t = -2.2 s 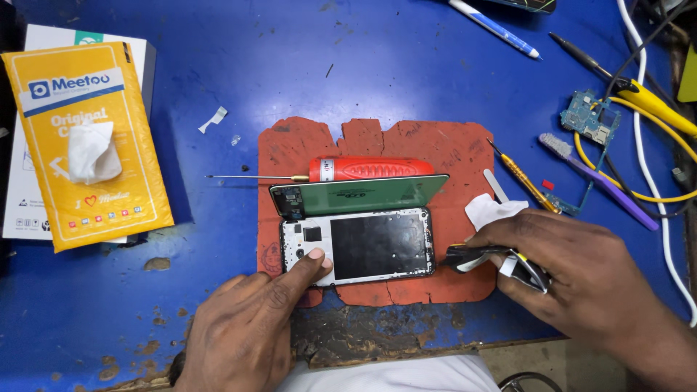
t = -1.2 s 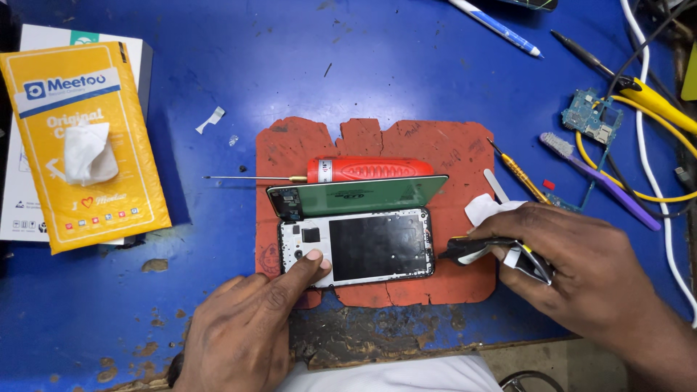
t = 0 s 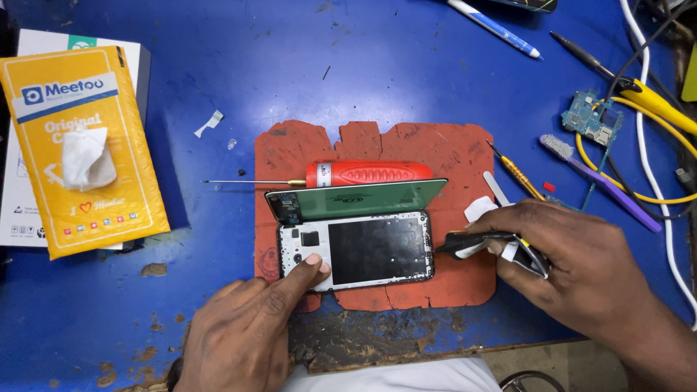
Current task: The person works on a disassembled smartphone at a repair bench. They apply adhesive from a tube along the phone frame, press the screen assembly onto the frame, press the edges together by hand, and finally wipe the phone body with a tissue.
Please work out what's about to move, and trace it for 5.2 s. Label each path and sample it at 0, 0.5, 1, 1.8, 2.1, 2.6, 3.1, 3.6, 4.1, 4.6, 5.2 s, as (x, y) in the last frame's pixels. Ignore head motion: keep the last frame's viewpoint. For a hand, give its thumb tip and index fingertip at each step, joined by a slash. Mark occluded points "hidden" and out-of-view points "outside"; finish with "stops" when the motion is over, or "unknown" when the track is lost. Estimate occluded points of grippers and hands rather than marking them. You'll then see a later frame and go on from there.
black adhesive tube: (492, 242) (492, 227) (492, 221) (491, 213) (491, 214) (489, 208) (490, 202) (417, 265) (363, 260) (361, 259) (370, 259)
left hand: (276, 306)/(309, 257) (280, 305)/(309, 258) (283, 306)/(308, 258) (283, 308)/(308, 256) (284, 308)/(309, 257) (284, 307)/(309, 258) (286, 304)/(309, 259) (293, 331)/(319, 272) stops
right hand: (494, 263)/(482, 223) (482, 240)/(483, 210) (482, 236)/(486, 204) (481, 232)/(484, 195) (480, 229)/(482, 193) (482, 222)/(480, 187) (489, 213)/(486, 182) (417, 270)/(429, 248) (367, 275)/(363, 239) (366, 274)/(359, 240) (379, 279)/(369, 241)

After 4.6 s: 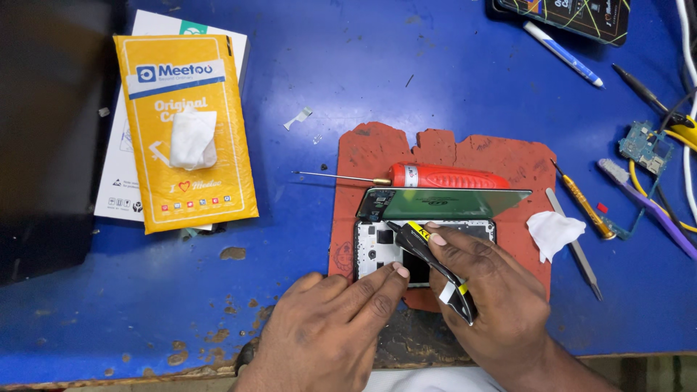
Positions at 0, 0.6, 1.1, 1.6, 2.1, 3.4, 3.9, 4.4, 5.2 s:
black adhesive tube: (435, 260) (442, 262) (451, 261) (464, 260) (469, 261) (496, 260) (509, 260) (517, 260) (530, 261)
left hand: (367, 326)/(395, 273) (364, 326)/(395, 268) (363, 326)/(394, 266) (359, 326)/(393, 265) (359, 327)/(393, 266) (355, 325)/(391, 267) stops
right hand: (434, 275)/(439, 241) (445, 281)/(448, 244) (454, 277)/(461, 245) (467, 275)/(472, 246) (471, 274)/(476, 248) (496, 271)/(507, 248) (518, 278)/(523, 250) (516, 270)/(529, 252) (527, 267)/(542, 251)

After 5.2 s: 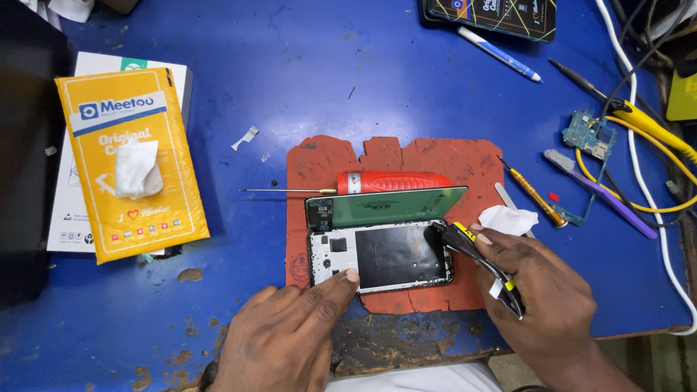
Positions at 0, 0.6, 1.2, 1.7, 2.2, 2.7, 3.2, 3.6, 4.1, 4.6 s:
black adhesive tube: (480, 256) (482, 255) (494, 256) (494, 255) (549, 268) (580, 251) (572, 246) (473, 240) (377, 254) (375, 253)
phone screen assembly: (383, 208) (383, 208) (383, 208) (383, 208) (383, 208) (383, 208) (393, 238) (385, 261) (374, 273) (375, 273)
left hand: (316, 330)/(344, 276) (316, 329)/(344, 274) (318, 327)/(345, 275) (317, 329)/(345, 274) (315, 326)/(348, 276) (299, 213)/(292, 180) (344, 280)/(357, 249) (349, 309)/(351, 278) (351, 306)/(351, 289) (349, 306)/(351, 290)
right hand: (480, 261)/(489, 245) (483, 260)/(493, 243) (494, 260)/(505, 244) (494, 262)/(506, 246) (539, 268)/(555, 256) (564, 249)/(568, 241) (554, 243)/(560, 236) (450, 245)/(453, 222) (369, 260)/(362, 231) (369, 262)/(361, 229)

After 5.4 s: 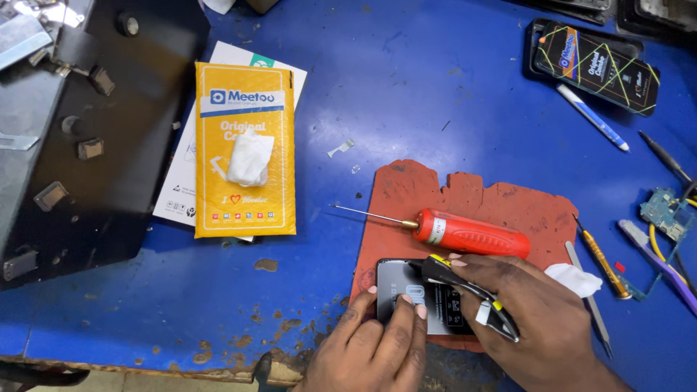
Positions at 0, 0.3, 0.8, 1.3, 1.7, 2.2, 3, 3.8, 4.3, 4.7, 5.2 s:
black adhesive tube: (468, 289) (610, 225) (574, 214) (556, 197) stops
phone screen assembly: (446, 301) (448, 296) (443, 296) (443, 294) (434, 296) (429, 294) (446, 294) (458, 267) (434, 255) (419, 269) (418, 283)
smartphone frame: hidden hidden hidden hidden hidden hidden hidden (494, 311) (474, 300) (467, 307) (476, 317)
left hand: (407, 329)/(414, 311) (403, 330)/(417, 307) (401, 333)/(417, 307) (401, 334)/(416, 307) (393, 331)/(412, 306) (390, 335)/(412, 308) (416, 338)/(426, 320) (421, 296)/(444, 270) (407, 266)/(405, 248) (392, 282)/(396, 270) (411, 306)/(411, 281)
right hand: (465, 292)/(467, 263) (583, 221)/(597, 207) (567, 205)/(600, 185) (460, 131)/(457, 115) (463, 135)/(470, 123) (589, 195)/(608, 179) (551, 294)/(568, 281) (561, 306)/(576, 296) (545, 317)/(555, 307) (556, 312)/(553, 305) (575, 306)/(565, 297)

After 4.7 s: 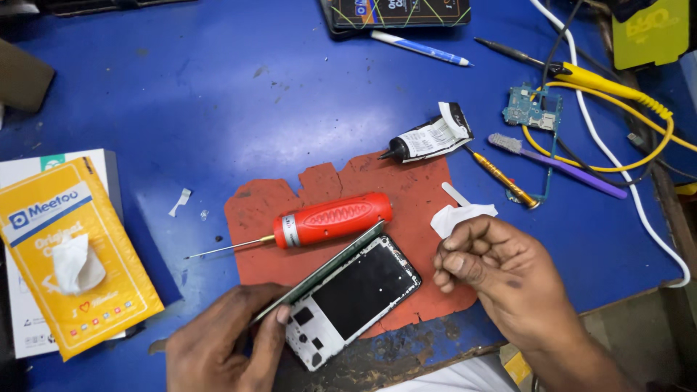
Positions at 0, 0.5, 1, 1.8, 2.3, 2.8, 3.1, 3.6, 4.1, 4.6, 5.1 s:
phone screen assembly: (321, 272) (324, 287) (341, 261) (342, 268) (333, 271) (335, 272) (337, 274) (342, 272) (340, 272) (342, 268) (342, 275)
smartphone frame: (351, 301) (360, 308) (361, 306) (367, 313) (371, 310) stops
left hand: (281, 306)/(280, 294) (306, 321)/(300, 295) (336, 275)/(345, 230) (373, 263)/(374, 249) (371, 257)/(372, 249) (372, 262)/(372, 250) (374, 263)/(374, 253) (374, 268)/(373, 255) (368, 265)/(366, 255) (370, 261)/(369, 248) (376, 267)/(375, 254)
right hand: (454, 257)/(451, 250) (460, 248)/(451, 242) (438, 245)/(452, 232) (386, 271)/(436, 293) (404, 264)/(408, 246) (399, 264)/(404, 252) (403, 268)/(410, 249) (401, 263)/(408, 252) (417, 252)/(425, 247) (450, 217)/(454, 209) (406, 266)/(410, 246)

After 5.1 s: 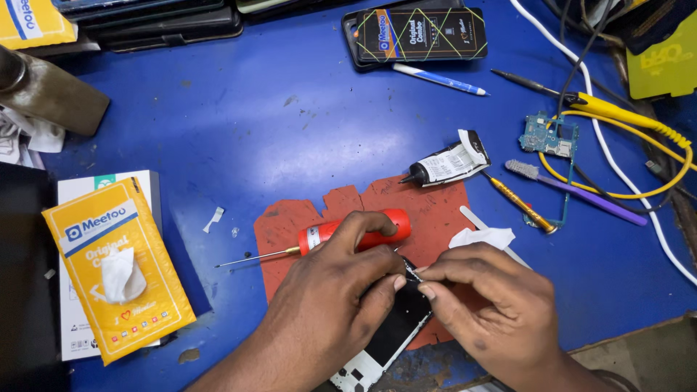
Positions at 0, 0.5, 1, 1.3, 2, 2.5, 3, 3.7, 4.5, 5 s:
left hand: (398, 287)/(396, 274) (391, 287)/(402, 273) (374, 292)/(404, 243) (369, 291)/(401, 244) (370, 291)/(404, 244) (367, 292)/(402, 244) (370, 291)/(402, 244) (370, 290)/(403, 244) (368, 294)/(405, 243) (367, 296)/(405, 244)
right hand: (426, 287)/(430, 268) (433, 283)/(442, 276) (428, 285)/(447, 288) (423, 283)/(444, 288) (421, 283)/(441, 288) (477, 277)/(474, 259) (453, 297)/(442, 277) (442, 307)/(435, 278) (433, 315)/(420, 282) (444, 317)/(425, 281)

